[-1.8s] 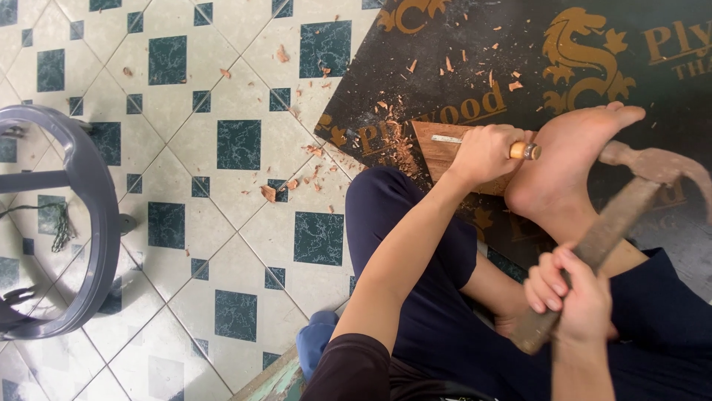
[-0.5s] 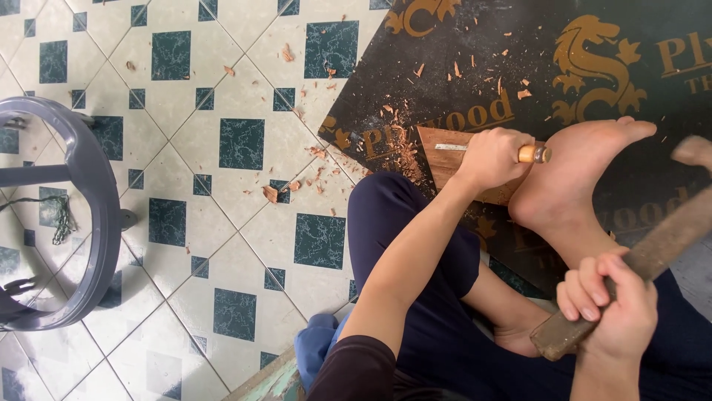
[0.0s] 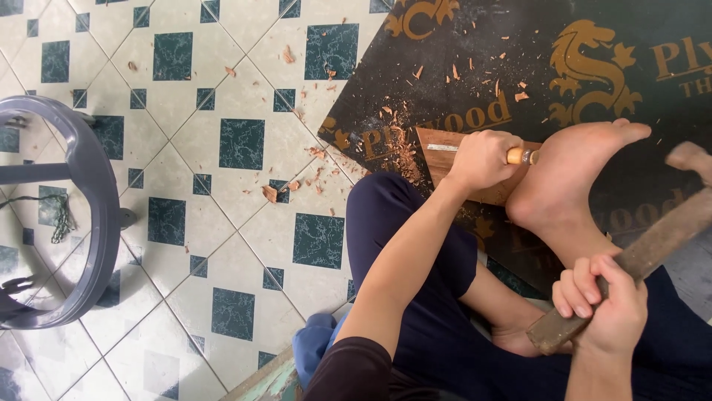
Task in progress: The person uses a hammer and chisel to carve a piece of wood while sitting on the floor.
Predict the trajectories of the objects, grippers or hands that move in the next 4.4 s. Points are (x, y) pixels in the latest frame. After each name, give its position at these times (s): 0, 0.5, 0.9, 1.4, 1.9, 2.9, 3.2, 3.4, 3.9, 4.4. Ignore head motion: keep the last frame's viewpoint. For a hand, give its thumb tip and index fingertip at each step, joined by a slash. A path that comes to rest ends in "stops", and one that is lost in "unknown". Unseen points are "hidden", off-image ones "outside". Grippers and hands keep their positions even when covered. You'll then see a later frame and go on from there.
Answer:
claw hammer with wooden handle: (656, 245) (655, 240) (658, 247) (635, 235) (650, 241) (616, 236) (591, 233) (584, 238) (617, 247) (643, 248)
right hand: (598, 259)/(595, 265) (594, 256)/(594, 253) (602, 262)/(596, 268) (583, 257)/(579, 264) (598, 263)/(593, 265) (574, 266)/(572, 265) (550, 261)/(548, 254) (549, 266)/(545, 262) (568, 275)/(566, 274) (586, 275)/(583, 275)

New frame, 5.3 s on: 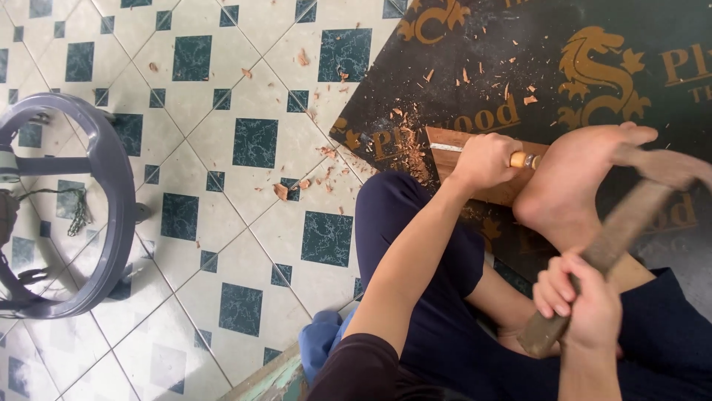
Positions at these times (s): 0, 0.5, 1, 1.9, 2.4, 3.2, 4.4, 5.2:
claw hammer with wooden handle: (615, 236) (600, 244) (591, 243) (564, 234) (569, 229) (656, 250) (565, 234) (616, 255)
chisel with wooden handle: (485, 154) (499, 158) (502, 159) (498, 155) (495, 150) (489, 149) (488, 155) (497, 157)
left hand: (513, 169)/(509, 166) (526, 170)/(526, 167) (524, 170)/(531, 168) (521, 164)/(522, 163) (524, 158)/(521, 157) (513, 155)/(513, 151) (519, 168)/(515, 168) (526, 166)/(525, 164)
right hand: (572, 263)/(568, 268) (560, 271)/(556, 271) (556, 269)/(552, 270) (546, 255)/(543, 260) (550, 257)/(547, 261) (589, 254)/(593, 260) (543, 263)/(540, 259) (561, 276)/(558, 273)

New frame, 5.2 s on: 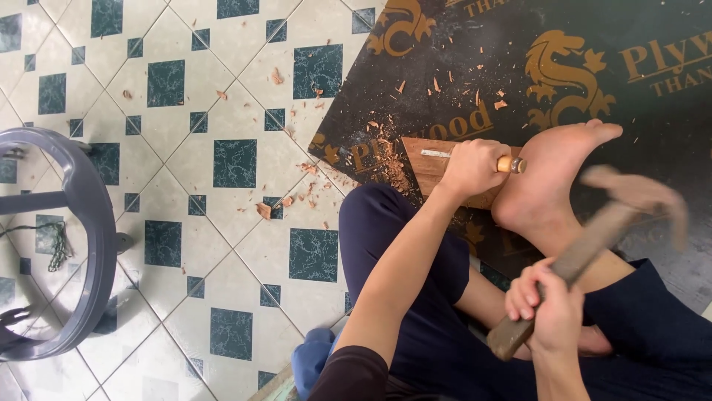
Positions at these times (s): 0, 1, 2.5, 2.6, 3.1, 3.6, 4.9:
claw hammer with wooden handle: (587, 247) (558, 231) (566, 229) (555, 220) (574, 226) (597, 227) (595, 240)
left hand: (501, 167)/(499, 165) (498, 163)/(496, 161) (499, 167)/(501, 165) (499, 167)/(502, 163) (500, 162)/(496, 162) (489, 160)/(486, 159) (506, 169)/(510, 166)
right hand: (539, 271)/(535, 269) (525, 250)/(523, 266) (536, 253)/(532, 252) (536, 250)/(532, 250) (541, 254)/(538, 248) (553, 255)/(549, 256) (554, 264)/(550, 268)

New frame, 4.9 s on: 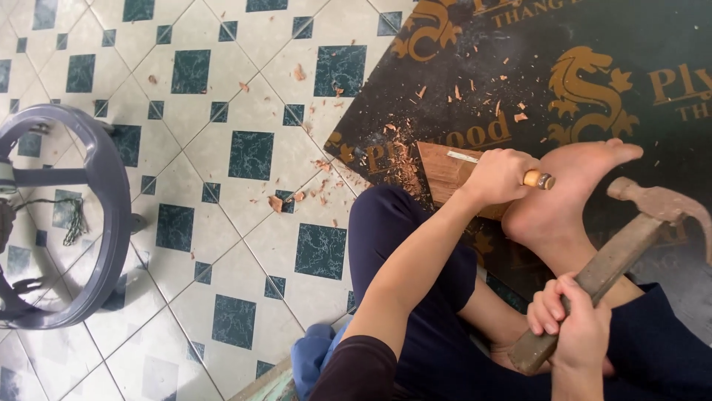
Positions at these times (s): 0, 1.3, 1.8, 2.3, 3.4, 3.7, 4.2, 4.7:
claw hammer with wooden handle: (612, 258) (648, 245) (632, 231) (613, 240) (561, 240) (604, 254) (645, 268) (630, 270)
chisel with wooden handle: (501, 168) (493, 163) (493, 164) (502, 165) (490, 158) (499, 167) (507, 172) (505, 170)
left hand: (524, 181)/(528, 178) (521, 169)/(517, 168) (522, 175)/(519, 174) (533, 169)/(529, 168) (514, 173)/(516, 170) (533, 175)/(528, 172) (541, 184)/(535, 181) (531, 184)/(534, 184)
right hand: (568, 280)/(563, 284) (587, 262)/(588, 267) (584, 255)/(586, 257) (560, 263)/(560, 255) (533, 265)/(530, 263) (564, 273)/(559, 276) (596, 286)/(586, 301) (580, 289)/(575, 298)

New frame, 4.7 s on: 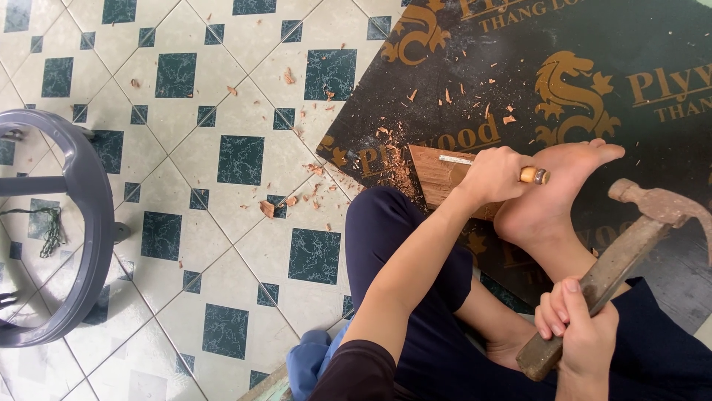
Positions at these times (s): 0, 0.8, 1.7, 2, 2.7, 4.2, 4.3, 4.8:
claw hammer with wooden handle: (617, 262) (642, 258) (557, 232) (643, 261) (590, 235) (586, 241) (555, 229) (595, 224)
chisel with wooden handle: (494, 167) (487, 163) (485, 161) (486, 162) (473, 157) (484, 162) (480, 158) (475, 156)
left hand: (519, 181)/(522, 181) (513, 174)/(513, 175) (509, 171)/(514, 170) (512, 172)/(514, 172) (496, 171)/(496, 170) (511, 172)/(510, 173) (508, 170)/(506, 170) (503, 167)/(498, 169)
right hand: (570, 282)/(565, 291) (592, 276)/(590, 282) (538, 258)/(542, 270) (584, 268)/(585, 281) (557, 257)/(560, 259) (546, 260)/(548, 269) (536, 258)/(537, 266) (560, 251)/(560, 248)

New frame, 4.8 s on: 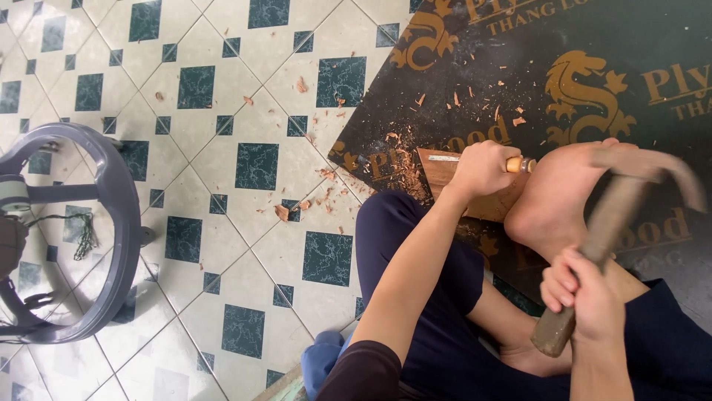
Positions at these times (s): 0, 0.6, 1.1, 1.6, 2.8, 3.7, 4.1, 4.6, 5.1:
claw hammer with wooden handle: (604, 228) (645, 249) (611, 251) (584, 243) (638, 264) (603, 251) (642, 250) (574, 234) (550, 232)
chisel with wooden handle: (482, 162) (472, 161) (493, 167) (492, 165) (484, 162) (497, 167) (493, 167) (486, 166) (478, 159)
left hand: (510, 172)/(506, 174) (497, 169)/(498, 169) (521, 179)/(519, 178) (524, 177)/(519, 179) (512, 173)/(509, 174) (526, 178)/(523, 180) (523, 175)/(517, 178) (517, 173)/(512, 174) (510, 170)/(507, 170)
right hand: (569, 257)/(568, 253) (588, 262)/(590, 262) (572, 267)/(568, 274) (550, 263)/(547, 269) (574, 270)/(576, 279) (565, 271)/(562, 275) (595, 267)/(594, 265) (544, 257)/(542, 258) (537, 258)/(538, 267)

